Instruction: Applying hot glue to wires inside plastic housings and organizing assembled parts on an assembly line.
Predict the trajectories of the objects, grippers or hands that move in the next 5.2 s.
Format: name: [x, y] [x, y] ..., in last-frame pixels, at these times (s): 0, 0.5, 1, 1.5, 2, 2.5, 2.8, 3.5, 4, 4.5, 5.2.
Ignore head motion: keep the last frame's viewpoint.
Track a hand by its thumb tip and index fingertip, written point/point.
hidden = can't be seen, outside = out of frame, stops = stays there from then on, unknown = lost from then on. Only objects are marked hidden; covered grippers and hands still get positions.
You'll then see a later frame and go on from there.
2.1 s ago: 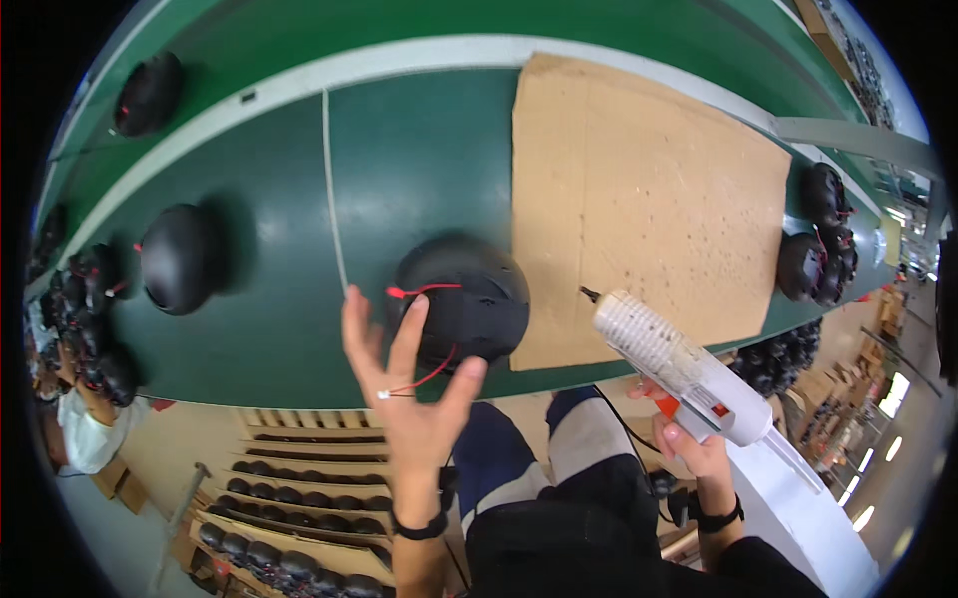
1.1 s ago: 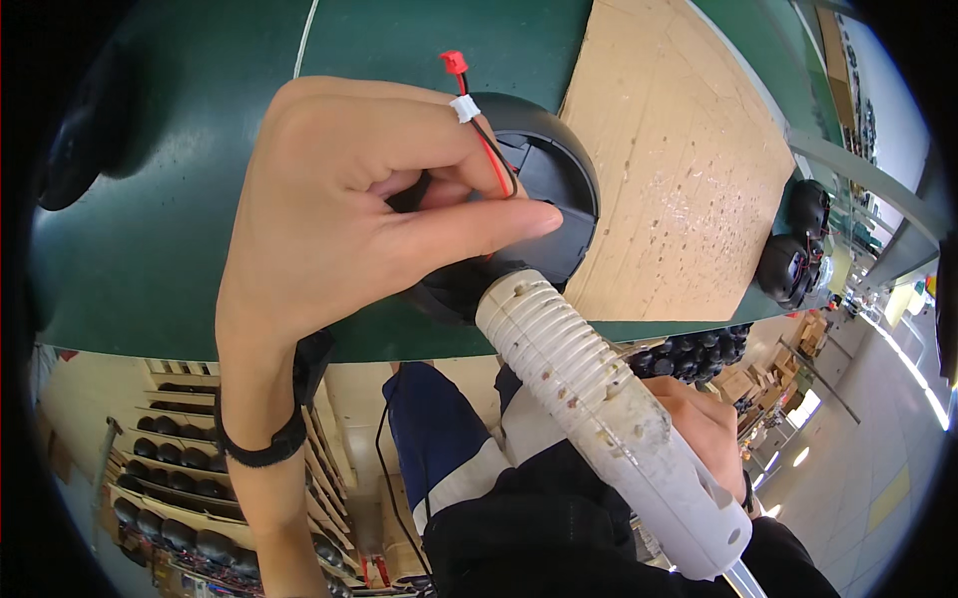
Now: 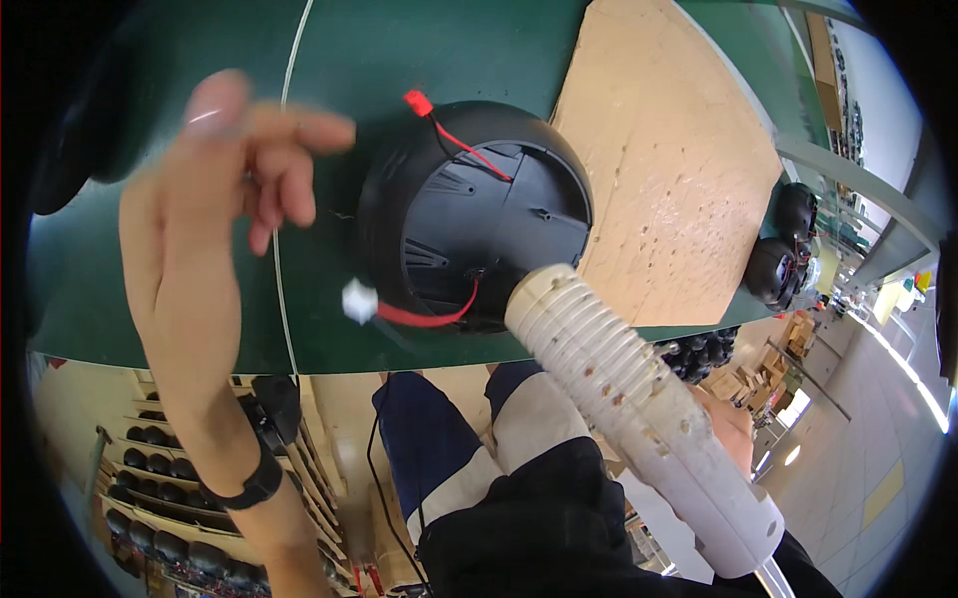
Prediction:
white hot glue gun: [644, 419] [572, 394] [582, 393] [592, 392] [645, 309] [642, 170] [674, 156] hidden hidden [681, 184] [681, 184]
round black housing with wires: [477, 217] [430, 239] [428, 243] [414, 230] [406, 251] [173, 400] [137, 380] outside [253, 597] stops
round black housing with wires: hidden hidden hidden hidden hidden hidden hidden [126, 60] [144, 52] [74, 214] [93, 183]
left hand: [280, 174]/[313, 175] [470, 164]/[485, 139] [445, 200]/[457, 171] [358, 297]/[399, 242] [459, 338]/[378, 142] [253, 369]/[134, 388] [215, 350]/[117, 369] [282, 575]/[291, 589] [251, 556]/[272, 574] [276, 513]/[275, 503] [212, 463]/[200, 440]
right hand: [619, 459]/[619, 405] [588, 434]/[599, 374] [591, 433]/[607, 380] [598, 438]/[604, 385] [690, 408]/[677, 360] [650, 225]/[677, 187] [591, 170]/[622, 93] unknown

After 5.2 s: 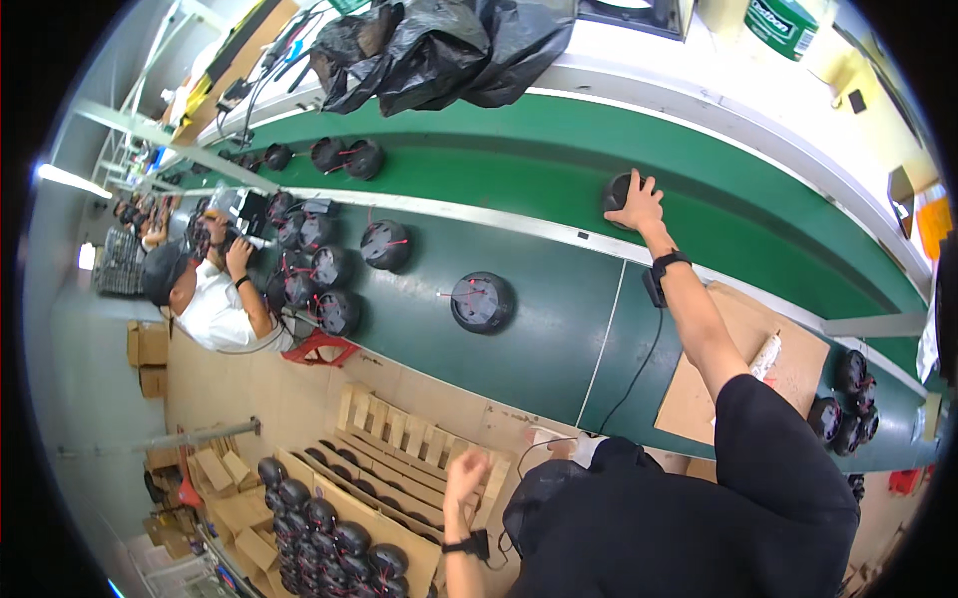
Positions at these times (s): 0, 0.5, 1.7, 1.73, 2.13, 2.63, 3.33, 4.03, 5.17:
round black housing with wires: [482, 302] [494, 285] [534, 280] [534, 280] [534, 280] [534, 280] [534, 280] [534, 280] hidden
round black housing with wires: [624, 197] [603, 323] [603, 289] [603, 289] [603, 289] [603, 289] [603, 289] [603, 289] hidden
round black housing with wires: [329, 154] [329, 154] [329, 154] [329, 154] [339, 161] [344, 162] [430, 307] [430, 307] hidden
round black housing with wires: [364, 158] [364, 158] [364, 158] [364, 158] [359, 170] [376, 161] [421, 242] [451, 265] hidden
left hand: [484, 460]/[479, 449] [510, 315]/[458, 290] [353, 171]/[337, 168] [357, 169]/[338, 164] [357, 171]/[326, 152] [351, 177]/[325, 162] [354, 334]/[336, 288] [397, 255]/[389, 221] unknown
right hand: [604, 221]/[630, 171] [594, 357]/[604, 297] [422, 225]/[430, 197] [421, 221]/[428, 190] [381, 200]/[386, 149] [391, 193]/[426, 141] [450, 286]/[446, 225] [430, 265]/[442, 234] outside

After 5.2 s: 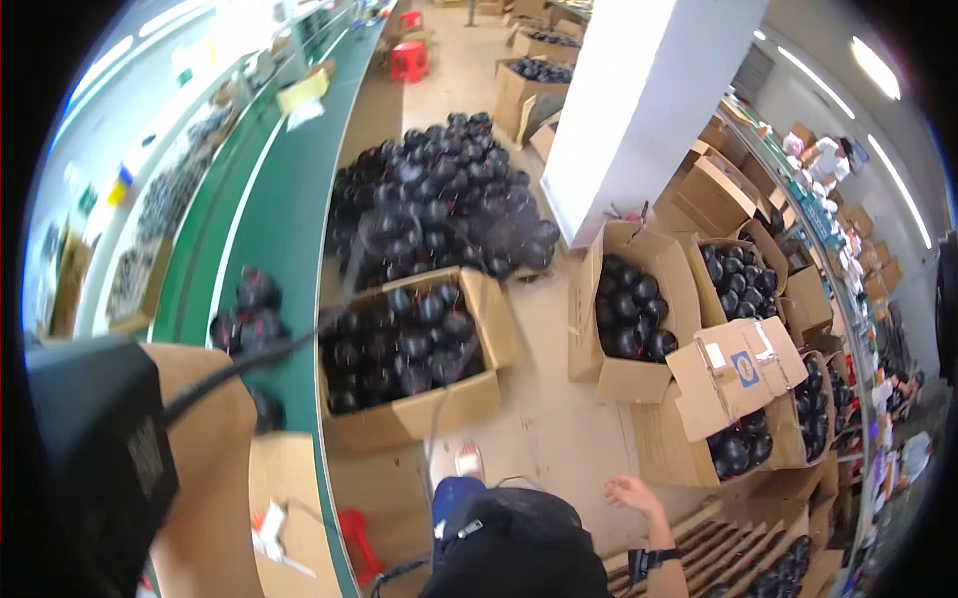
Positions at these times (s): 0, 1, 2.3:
left hand: [154, 469]/[164, 372] [448, 301]/[447, 303] [484, 205]/[486, 210]
right hand: [607, 449]/[604, 450] [602, 317]/[596, 323] [617, 245]/[615, 251]

